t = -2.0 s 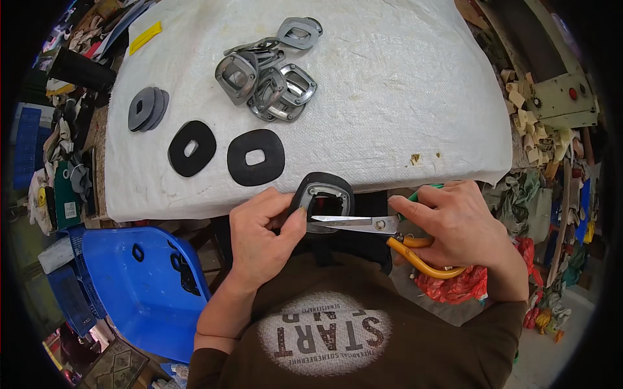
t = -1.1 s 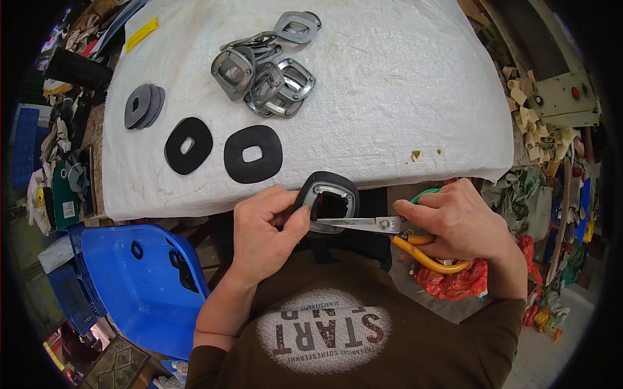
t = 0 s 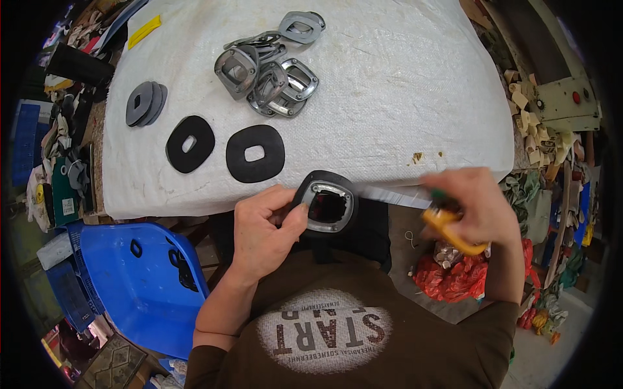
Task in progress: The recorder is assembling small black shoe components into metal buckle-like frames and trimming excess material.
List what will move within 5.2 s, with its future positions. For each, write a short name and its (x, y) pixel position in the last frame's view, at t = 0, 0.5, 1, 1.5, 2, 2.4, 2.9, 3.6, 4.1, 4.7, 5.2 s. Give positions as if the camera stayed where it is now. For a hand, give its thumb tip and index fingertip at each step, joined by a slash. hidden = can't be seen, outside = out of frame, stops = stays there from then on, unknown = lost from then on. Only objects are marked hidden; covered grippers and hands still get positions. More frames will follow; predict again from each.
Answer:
black pad with metal buckle frame: (326, 203) (328, 190) (344, 187) (338, 194) (331, 202) (336, 194) (340, 202) (334, 193) (334, 191) (330, 191) (338, 197)
scissors with orange and green handles: (428, 202) (480, 108) (485, 111) stops
left hand: (301, 207)/(308, 200) (304, 196)/(315, 186) (315, 191)/(329, 186) (313, 191)/(329, 200) (290, 183)/(329, 202) (301, 200)/(324, 194) (312, 198)/(327, 205) (311, 188)/(322, 200) (311, 191)/(318, 200) (307, 187)/(316, 197) (315, 191)/(322, 203)
right hand: (432, 220)/(430, 177) (473, 129)/(476, 117) (371, 177)/(375, 147) (371, 180)/(375, 154) (359, 180)/(365, 150) (363, 178)/(371, 149) (381, 202)/(365, 164) (404, 174)/(365, 151) (346, 235)/(342, 228) (372, 229)/(377, 194) (353, 234)/(354, 219)

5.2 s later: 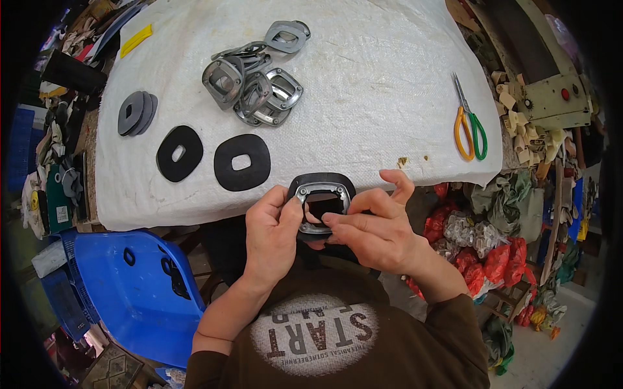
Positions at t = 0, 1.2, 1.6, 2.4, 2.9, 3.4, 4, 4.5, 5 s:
black pad with metal buckle frame: (321, 203) (322, 210) (325, 209) (329, 207) (318, 202) (318, 204) (322, 201) (327, 203) (333, 212)
left hand: (298, 198)/(306, 209) (301, 196)/(308, 209) (304, 197)/(311, 211) (306, 197)/(310, 210) (296, 197)/(303, 207) (297, 202)/(300, 210) (299, 206)/(309, 204) (300, 209)/(307, 206) (311, 217)/(316, 205)
right hand: (338, 239)/(337, 224) (359, 264)/(368, 259) (346, 260)/(337, 253) (340, 260)/(332, 255) (345, 224)/(354, 178) (337, 219)/(346, 181) (343, 216)/(348, 174) (330, 213)/(343, 159) (322, 215)/(330, 177)

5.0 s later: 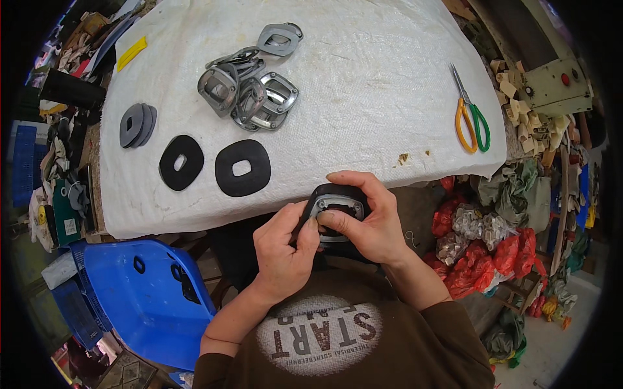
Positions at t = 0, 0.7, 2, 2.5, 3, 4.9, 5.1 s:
black pad with metal buckle frame: (335, 213) (334, 212) (334, 214) (320, 209) (324, 210) (314, 206) (314, 205)
left hand: (313, 219)/(317, 207) (311, 213)/(320, 208) (319, 209)/(321, 217) (305, 202)/(310, 215) (298, 213)/(313, 208) (307, 207)/(308, 212) (307, 212)/(303, 214)
right hand: (323, 217)/(330, 178) (331, 211)/(328, 177) (334, 209)/(334, 179) (336, 202)/(337, 175) (346, 200)/(348, 172) (343, 205)/(350, 199) (339, 209)/(348, 206)

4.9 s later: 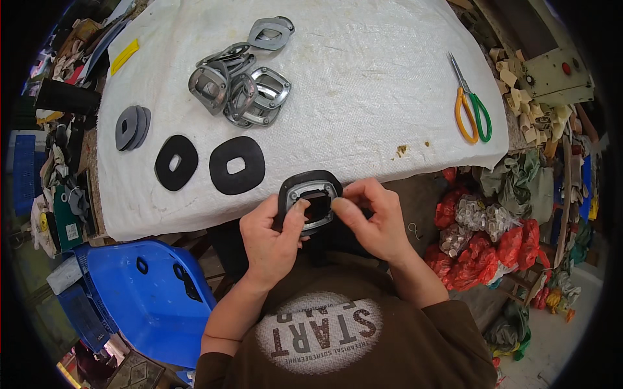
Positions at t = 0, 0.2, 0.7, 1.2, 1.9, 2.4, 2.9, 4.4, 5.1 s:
black pad with metal buckle frame: (311, 202) (310, 201) (316, 201) (301, 199) (301, 199) (302, 200) (307, 201) (320, 204) (320, 193)
left hand: (303, 203)/(305, 208) (304, 208)/(299, 210) (305, 212)/(298, 217) (289, 200)/(297, 203) (286, 199)/(295, 202) (291, 203)/(296, 203) (293, 203)/(299, 206) (306, 204)/(314, 209) (305, 211)/(315, 208)
right hand: (341, 200)/(347, 194) (336, 204)/(345, 202) (339, 205)/(345, 203) (336, 210)/(335, 211) (340, 210)/(339, 211) (324, 216)/(327, 176) (331, 206)/(330, 171) (336, 193)/(335, 166) (336, 207)/(345, 160)

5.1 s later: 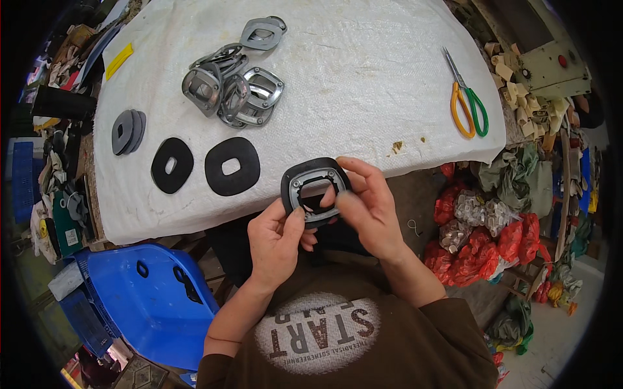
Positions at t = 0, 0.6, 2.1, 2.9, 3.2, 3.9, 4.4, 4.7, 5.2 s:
black pad with metal buckle frame: (315, 192) (321, 194) (313, 188) (326, 200) (347, 187) (334, 196) (314, 196) (311, 201) (313, 203)
left hand: (301, 210)/(311, 207) (307, 210)/(316, 211) (300, 203)/(290, 192) (295, 209)/(296, 207) (287, 198)/(290, 202) (310, 211)/(302, 215) (303, 197)/(305, 198) (295, 202)/(302, 201) (301, 204)/(307, 201)
right hand: (331, 205)/(339, 158) (323, 220)/(329, 169) (363, 179)/(354, 161) (333, 196)/(337, 192) (353, 184)/(358, 183) (341, 192)/(346, 191) (339, 195)/(335, 194) (343, 196)/(338, 197) (341, 198)/(341, 197)

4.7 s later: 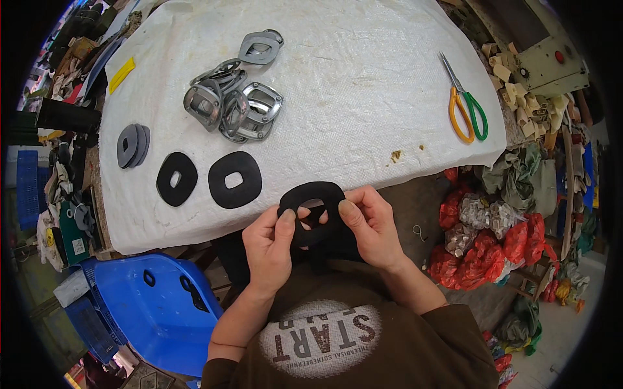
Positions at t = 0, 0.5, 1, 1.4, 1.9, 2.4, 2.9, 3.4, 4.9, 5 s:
black pad with metal buckle frame: (311, 212) (313, 214) (310, 217) (315, 228) (311, 216) (313, 227) (306, 219) (310, 228) (316, 240) (316, 244)
left hand: (295, 214)/(303, 213) (302, 215)/(308, 212) (298, 220)/(301, 213) (301, 231)/(304, 221) (300, 221)/(300, 214) (304, 230)/(303, 221) (298, 223)/(298, 218) (303, 230)/(302, 222) (311, 233)/(306, 224) (311, 233)/(306, 225)
right hand: (342, 207)/(338, 208) (341, 209)/(340, 208) (343, 219)/(343, 220) (344, 232)/(336, 228) (343, 220)/(337, 217) (344, 228)/(327, 222) (341, 219)/(335, 218) (337, 225)/(331, 214) (333, 218)/(333, 226) (329, 218)/(325, 221)

